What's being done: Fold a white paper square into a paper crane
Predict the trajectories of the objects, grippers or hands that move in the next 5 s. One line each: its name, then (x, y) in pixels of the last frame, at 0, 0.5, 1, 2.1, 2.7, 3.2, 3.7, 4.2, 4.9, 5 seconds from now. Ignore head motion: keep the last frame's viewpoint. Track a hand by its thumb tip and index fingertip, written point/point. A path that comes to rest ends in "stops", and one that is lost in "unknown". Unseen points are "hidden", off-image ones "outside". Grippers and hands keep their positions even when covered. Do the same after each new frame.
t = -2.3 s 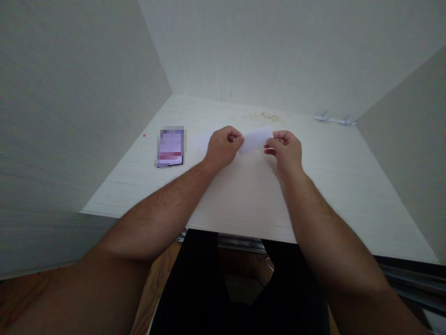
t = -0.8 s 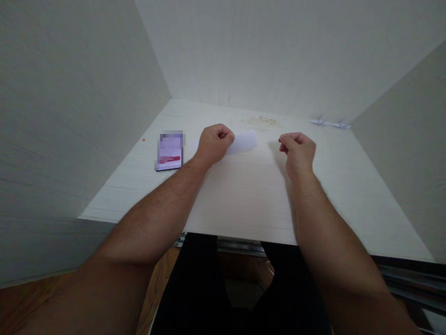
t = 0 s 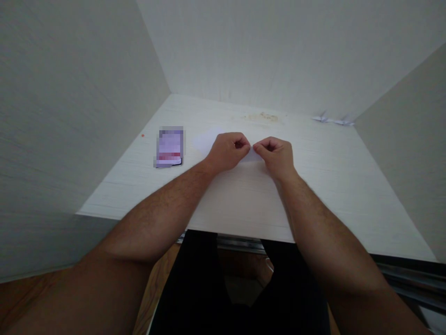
folded white paper: (251, 155) (253, 150) (253, 145) (249, 154) (242, 151) (244, 157) (242, 154) (249, 158) stops
left hand: (248, 148)/(248, 151) (241, 143)/(241, 147) (235, 138)/(233, 141) (243, 144)/(241, 147) (238, 135)/(236, 139) (240, 139)/(236, 143) (243, 143)/(241, 144) (248, 151)/(249, 151) stops
right hand: (253, 146)/(255, 150) (264, 141)/(266, 145) (269, 138)/(271, 141) (256, 147)/(259, 151) (250, 151)/(250, 148) (250, 157)/(250, 156) (249, 159)/(252, 159) (252, 151)/(256, 154) stops

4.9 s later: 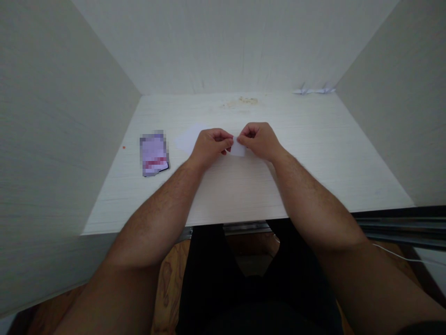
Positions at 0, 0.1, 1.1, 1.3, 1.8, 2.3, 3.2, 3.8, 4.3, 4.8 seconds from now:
folded white paper: (237, 147) (237, 147) (237, 147) (237, 147) (234, 146) (235, 140) (232, 136) stops
left hand: (233, 142)/(233, 141) (233, 142)/(232, 141) (232, 142)/(233, 142) (232, 143)/(233, 142) (227, 139)/(228, 141) (228, 134)/(229, 136) (223, 131)/(224, 133) stops
right hand: (239, 139)/(242, 141) (239, 138)/(243, 141) (239, 139)/(243, 142) (240, 139)/(243, 142) (235, 138)/(242, 144) (231, 135)/(237, 133) (237, 131)/(241, 131) (235, 130)/(240, 130) (235, 132)/(238, 137) (236, 135)/(238, 136)

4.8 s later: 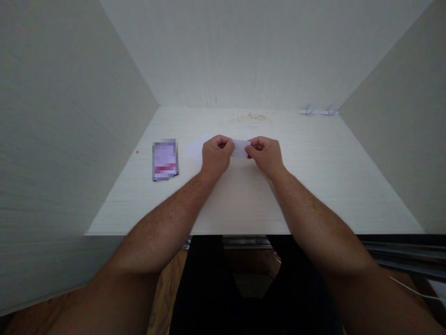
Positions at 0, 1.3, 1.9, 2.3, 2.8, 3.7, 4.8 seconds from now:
folded white paper: (240, 149) (244, 144) (242, 161) (241, 162) (230, 149) (242, 156) (243, 151)
left hand: (232, 143)/(233, 146) (235, 148)/(235, 149) (239, 151)/(239, 152) (236, 151)/(238, 154) (227, 142)/(228, 146) (236, 148)/(236, 151) (241, 144)/(239, 149)
right hand: (244, 148)/(246, 149) (252, 141)/(252, 145) (243, 151)/(246, 157) (243, 152)/(246, 157) (252, 144)/(252, 148) (247, 148)/(250, 153) (247, 143)/(249, 148)

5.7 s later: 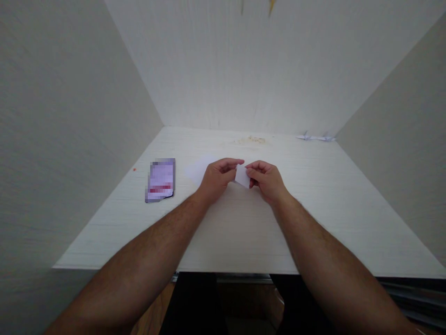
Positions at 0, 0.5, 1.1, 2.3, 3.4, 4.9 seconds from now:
folded white paper: (242, 176) (237, 175) (244, 175) (239, 181) (237, 185) (246, 187)
left hand: (242, 171)/(243, 163) (237, 168)/(237, 168) (240, 171)/(240, 173) (236, 172)/(234, 177) (238, 174)/(234, 175) (237, 191)/(242, 188)
right hand: (245, 170)/(246, 171) (240, 171)/(243, 170) (246, 169)/(247, 173) (243, 171)/(239, 174) (250, 182)/(243, 180) (252, 177)/(253, 179)

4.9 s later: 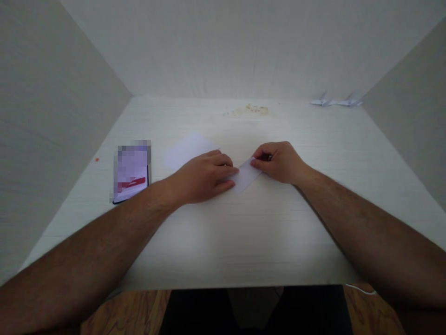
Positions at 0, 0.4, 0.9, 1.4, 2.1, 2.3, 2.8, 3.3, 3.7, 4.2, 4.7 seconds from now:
right hand: (251, 162)/(252, 164) (250, 163)/(251, 165) (252, 164)/(251, 164) (256, 174)/(252, 179) (257, 176)/(255, 182) stops

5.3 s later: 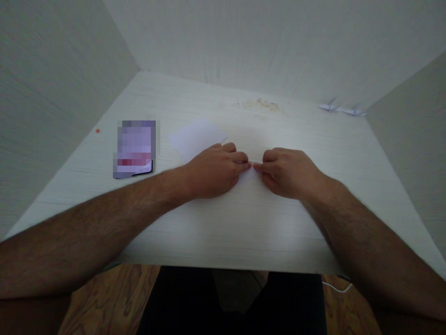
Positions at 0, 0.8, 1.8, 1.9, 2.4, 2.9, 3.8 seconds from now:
left hand: (240, 172)/(249, 167) (239, 173)/(250, 166) (240, 173)/(250, 167) (240, 172)/(249, 166) (241, 171)/(249, 163) (237, 168)/(241, 165) (229, 164)/(243, 164)
right hand: (264, 173)/(257, 172) (274, 169)/(270, 174) (271, 166)/(261, 168) (273, 166)/(267, 169) (272, 165)/(270, 169) (268, 168)/(258, 168) (273, 170)/(263, 170)

